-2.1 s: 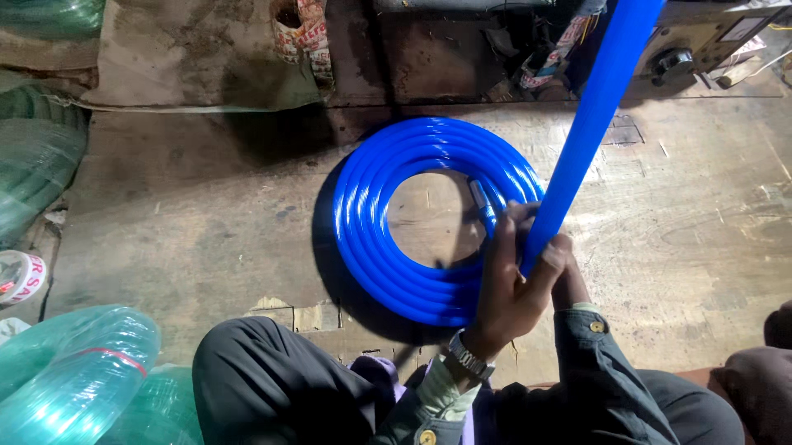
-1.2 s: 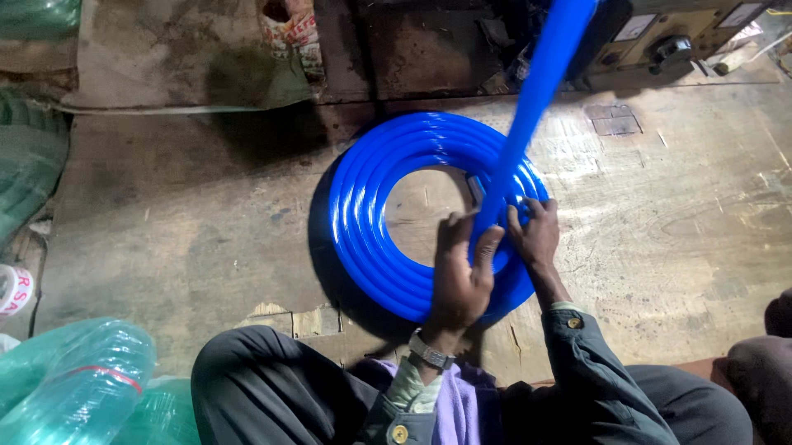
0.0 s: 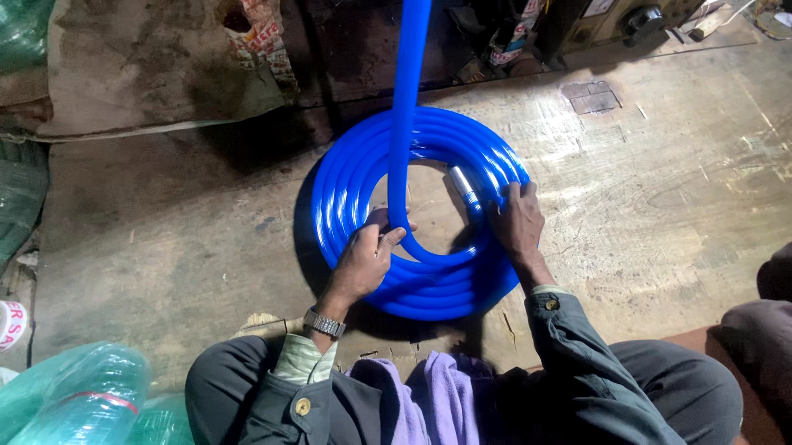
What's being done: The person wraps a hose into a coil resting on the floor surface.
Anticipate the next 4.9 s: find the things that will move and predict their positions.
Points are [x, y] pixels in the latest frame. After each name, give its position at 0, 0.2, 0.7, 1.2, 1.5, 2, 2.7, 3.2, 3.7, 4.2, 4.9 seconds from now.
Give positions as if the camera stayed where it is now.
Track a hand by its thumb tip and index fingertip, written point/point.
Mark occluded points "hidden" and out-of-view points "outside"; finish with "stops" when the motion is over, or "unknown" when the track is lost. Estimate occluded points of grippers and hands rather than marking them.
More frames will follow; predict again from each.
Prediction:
blue hose: [417, 140] [420, 140] [421, 143] [437, 143] [437, 140] [429, 141] [426, 142] [425, 143] [423, 143] [420, 144] [413, 148]
left hand: [407, 223]/[406, 214] [402, 223]/[402, 212] [394, 223]/[394, 218] [382, 168]/[348, 152] [378, 178]/[362, 174] [354, 180]/[347, 173] [362, 185]/[357, 174] [368, 198]/[352, 174] [368, 202]/[351, 168] [366, 204]/[356, 178] [368, 207]/[371, 181]
right hand: [492, 203]/[506, 195] [475, 217]/[486, 204] [451, 275]/[442, 258] [452, 271]/[447, 260] [455, 270]/[451, 262] [459, 272]/[454, 271] [456, 273]/[445, 267] [445, 281]/[442, 273] [403, 278]/[402, 260] [383, 255]/[380, 243] [414, 144]/[408, 127]

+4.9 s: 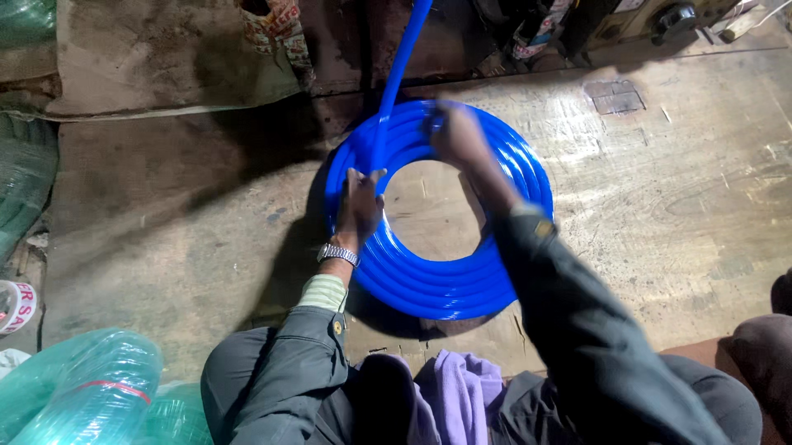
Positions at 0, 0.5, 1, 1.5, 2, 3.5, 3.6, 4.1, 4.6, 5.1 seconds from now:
left hand: [382, 196]/[385, 170] [383, 196]/[387, 182] [381, 198]/[387, 181] [382, 199]/[386, 187] [385, 203]/[386, 186] [383, 205]/[384, 191] [381, 204]/[384, 190] [402, 198]/[403, 184] [509, 231]/[481, 136] [521, 240]/[511, 208]
right hand: [432, 134]/[426, 116] outside [567, 62]/[583, 43] [549, 114]/[567, 99] [534, 139]/[563, 129] [522, 182]/[548, 186] [518, 186]/[546, 185] [512, 200]/[540, 197] [511, 223]/[513, 200] [515, 216]/[521, 186]

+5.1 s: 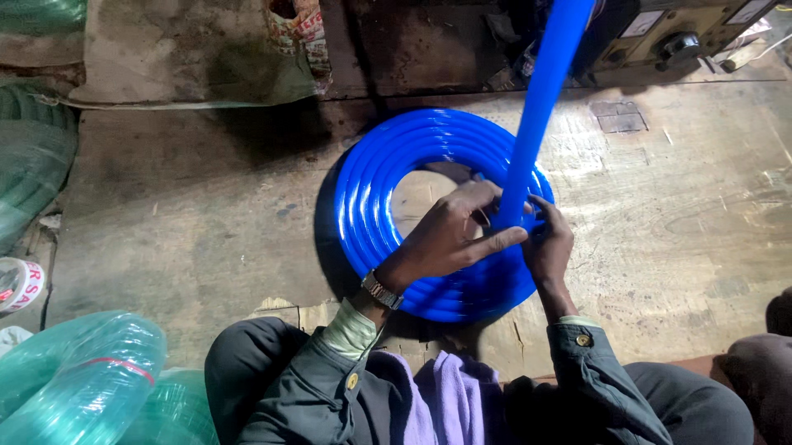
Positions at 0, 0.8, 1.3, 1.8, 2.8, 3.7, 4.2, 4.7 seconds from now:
blue hose: [442, 141] [467, 143] [475, 143] [477, 143] [465, 142] [459, 144] [455, 145] [449, 145]
left hand: [532, 236]/[522, 207] [476, 254]/[495, 251] [479, 265]/[497, 253] [441, 200]/[429, 182] [419, 209]/[430, 196] [388, 190]/[378, 192] [385, 187]/[376, 180] [384, 186]/[373, 167]
right hand: [521, 224]/[528, 194] [519, 215]/[525, 220] [509, 217]/[521, 220] [514, 219]/[527, 220] [515, 225]/[530, 217] [451, 280]/[453, 257] [446, 282]/[445, 264] [434, 284]/[436, 260]

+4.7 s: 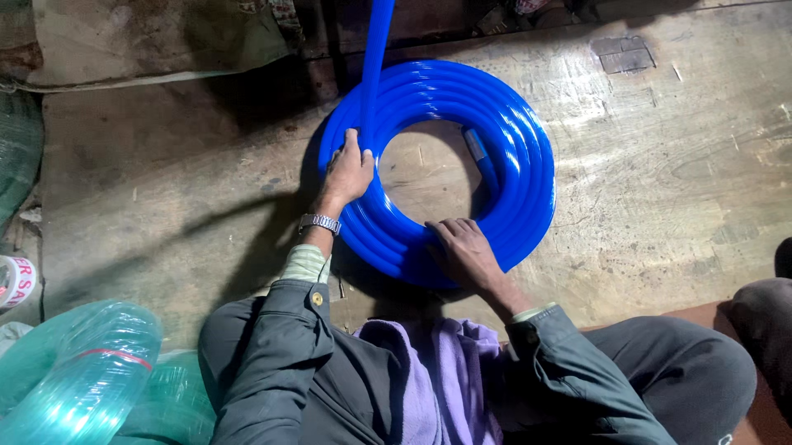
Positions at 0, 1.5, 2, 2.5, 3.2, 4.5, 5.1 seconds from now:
left hand: [367, 150]/[354, 130] [374, 151]/[369, 123] [371, 151]/[376, 133] stops

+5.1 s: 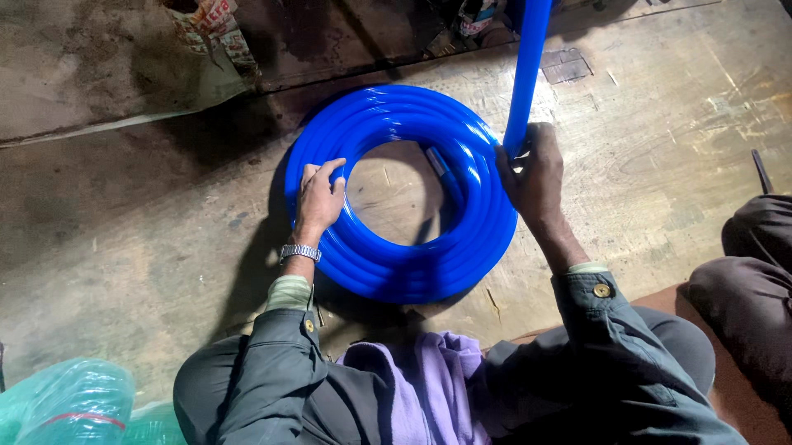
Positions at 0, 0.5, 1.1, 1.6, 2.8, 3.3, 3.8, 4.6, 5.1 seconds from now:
blue hose: [398, 119] [403, 119] [403, 123] [408, 125] [446, 135] [447, 136] [451, 136] [424, 130] [406, 125]
left hand: [340, 180]/[343, 160] [337, 180]/[342, 158] [337, 189]/[338, 170] [354, 174]/[356, 153] [485, 214]/[509, 188] [496, 317]/[484, 271] [460, 269]/[458, 285] [412, 246]/[397, 242] [387, 234]/[387, 224]
right hand: [499, 145]/[522, 136] [496, 159]/[521, 153] [494, 177]/[517, 176] [489, 192]/[515, 189] [514, 198]/[512, 194] [497, 200]/[507, 188] [503, 199]/[513, 182] [480, 219]/[496, 196] [477, 222]/[492, 195]

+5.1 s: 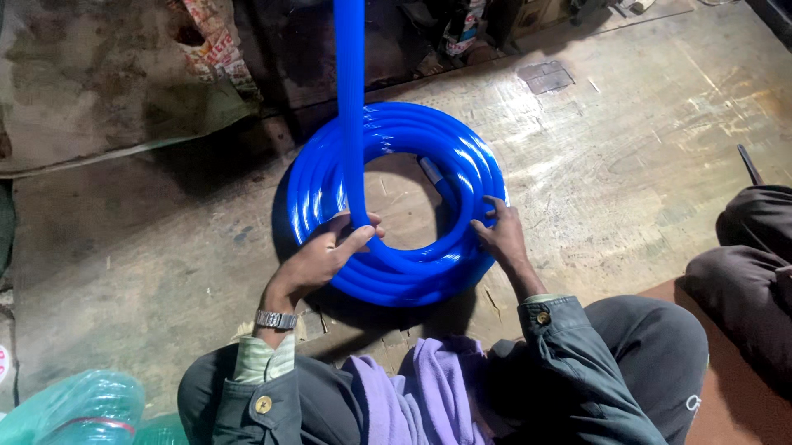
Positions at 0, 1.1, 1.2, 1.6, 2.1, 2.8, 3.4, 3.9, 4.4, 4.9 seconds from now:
blue hose: [395, 132] [397, 132] [396, 131] [387, 136] [386, 137] [382, 138] [383, 139] [381, 137] [371, 130] [370, 130]
left hand: [377, 226]/[380, 221] [357, 216]/[349, 188] [351, 201]/[335, 178] [326, 184]/[312, 172] [320, 188]/[302, 184] [319, 188]/[300, 179] [324, 188]/[304, 174] [329, 190]/[316, 177] [328, 187]/[319, 167] [325, 187]/[328, 172]
right hand: [470, 223]/[483, 198] [422, 278]/[421, 263] [423, 279]/[422, 265] [420, 277]/[421, 265] [416, 275]/[421, 269] [395, 276]/[386, 267] [395, 282]/[380, 265] [390, 238]/[380, 216] [412, 5]/outside outside

